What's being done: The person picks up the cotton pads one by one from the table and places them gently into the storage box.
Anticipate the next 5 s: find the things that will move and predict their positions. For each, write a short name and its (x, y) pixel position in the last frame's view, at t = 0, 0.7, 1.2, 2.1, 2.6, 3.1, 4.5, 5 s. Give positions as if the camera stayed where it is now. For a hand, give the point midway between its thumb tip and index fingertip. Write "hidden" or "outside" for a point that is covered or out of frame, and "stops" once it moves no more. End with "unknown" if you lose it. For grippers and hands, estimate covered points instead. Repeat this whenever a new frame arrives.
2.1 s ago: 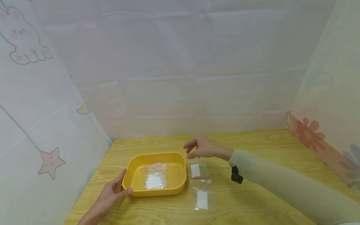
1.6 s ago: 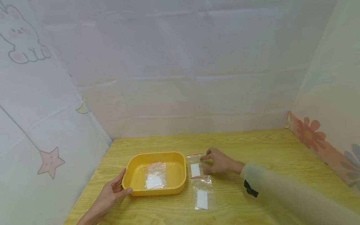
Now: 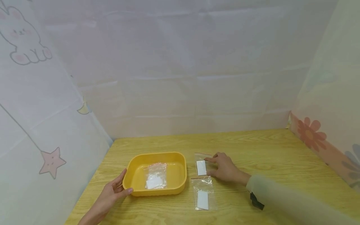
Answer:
cotton pad in clear zip bag: (202, 166) (202, 167) (202, 166) (202, 159) (185, 156) (164, 163) (153, 178) (154, 178)
right hand: (209, 168) (210, 165) (209, 164) (207, 158) (190, 154) (167, 161) (157, 175) (167, 168)

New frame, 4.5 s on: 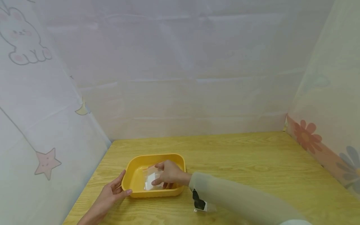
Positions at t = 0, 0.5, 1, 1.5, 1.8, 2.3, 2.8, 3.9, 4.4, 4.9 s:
cotton pad in clear zip bag: (204, 207) (204, 207) (204, 207) (206, 193) (209, 188) (209, 185) (210, 183) (209, 183) (209, 182) (210, 179)
right hand: (156, 177) (166, 169) (200, 186) (212, 196) (216, 190) (218, 187) (219, 187) (219, 187) (217, 181) (216, 177)

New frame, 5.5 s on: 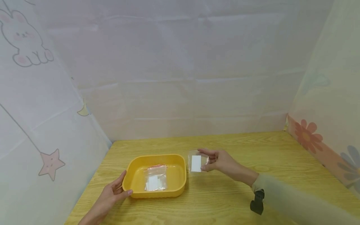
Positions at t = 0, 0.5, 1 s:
cotton pad in clear zip bag: (197, 162) (169, 163) (155, 175)
right hand: (203, 159) (175, 159) (160, 170)

